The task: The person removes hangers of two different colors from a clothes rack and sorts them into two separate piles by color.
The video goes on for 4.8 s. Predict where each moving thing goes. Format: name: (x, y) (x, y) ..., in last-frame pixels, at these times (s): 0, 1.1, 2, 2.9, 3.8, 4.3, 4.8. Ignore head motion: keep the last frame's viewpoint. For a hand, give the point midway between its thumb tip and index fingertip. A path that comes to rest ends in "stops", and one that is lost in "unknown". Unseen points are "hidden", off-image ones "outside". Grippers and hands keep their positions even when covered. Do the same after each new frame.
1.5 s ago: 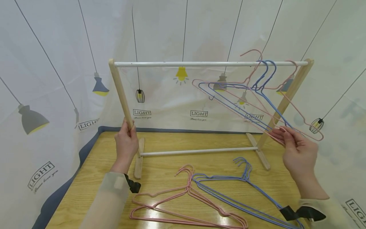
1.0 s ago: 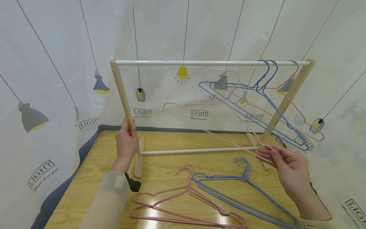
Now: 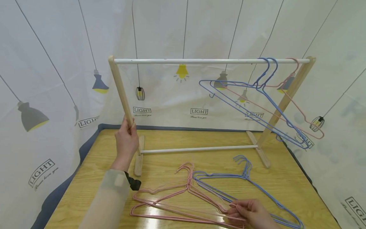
blue wire hanger: (253, 106) (252, 106) (248, 106) (257, 101) (248, 176) (251, 185) (254, 192)
right hand: (229, 202) (287, 140) (290, 134) (314, 131) (296, 192) unknown

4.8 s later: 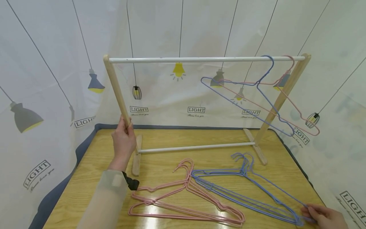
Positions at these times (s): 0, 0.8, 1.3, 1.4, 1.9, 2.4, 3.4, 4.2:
blue wire hanger: (253, 101) (253, 101) (257, 101) (256, 101) (260, 103) (273, 91) (243, 173) (244, 187)
right hand: (301, 204) (300, 143) (291, 122) (288, 123) (276, 131) (291, 119) (279, 181) (283, 194)

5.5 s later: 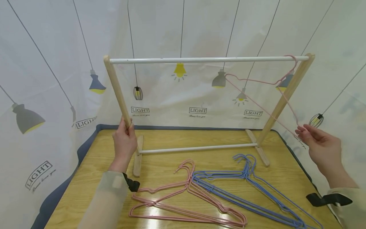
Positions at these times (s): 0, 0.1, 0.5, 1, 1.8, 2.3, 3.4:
pink wire hanger: (272, 101) (272, 100) (274, 98) (264, 107) (192, 191) (189, 198) (188, 201)
right hand: (297, 127) (294, 128) (300, 125) (293, 141) (235, 193) (228, 198) unknown

